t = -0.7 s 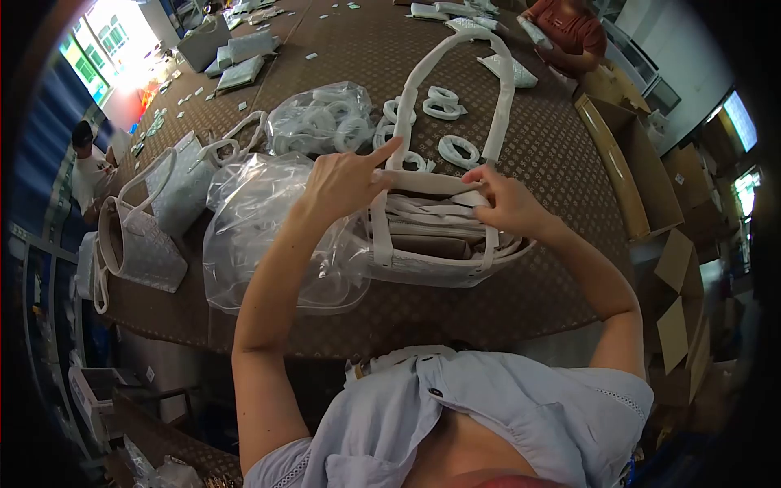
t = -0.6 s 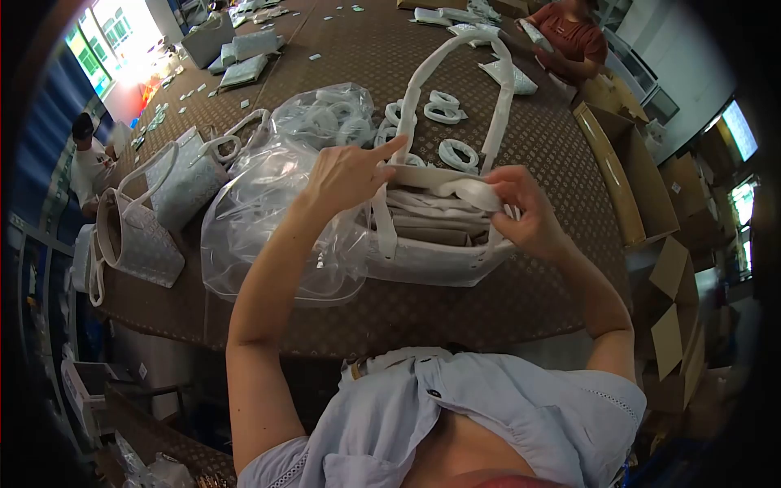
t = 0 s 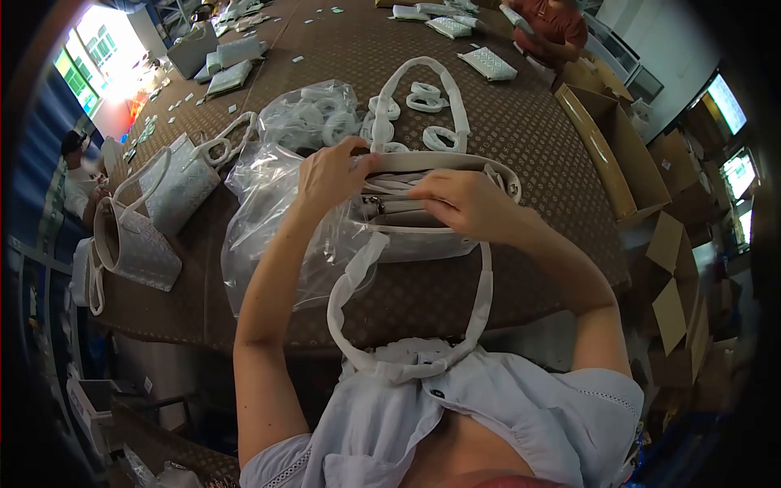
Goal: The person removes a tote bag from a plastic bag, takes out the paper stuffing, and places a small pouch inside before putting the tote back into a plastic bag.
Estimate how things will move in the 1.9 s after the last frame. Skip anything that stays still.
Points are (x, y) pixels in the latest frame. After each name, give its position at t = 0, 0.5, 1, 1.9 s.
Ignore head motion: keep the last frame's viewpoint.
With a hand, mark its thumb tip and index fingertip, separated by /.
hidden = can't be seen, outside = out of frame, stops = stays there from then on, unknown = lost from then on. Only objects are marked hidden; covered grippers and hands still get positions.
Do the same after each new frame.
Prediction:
white tote bag with wrapped handles: (433, 210) (434, 204) (436, 195) (454, 182)
left hand: (379, 166)/(360, 149) (363, 161)/(351, 155) (358, 157)/(348, 154) (392, 175)/(378, 156)
right hand: (427, 222)/(414, 212) (372, 213)/(370, 202) (400, 192)/(405, 178) (510, 75)/(498, 65)

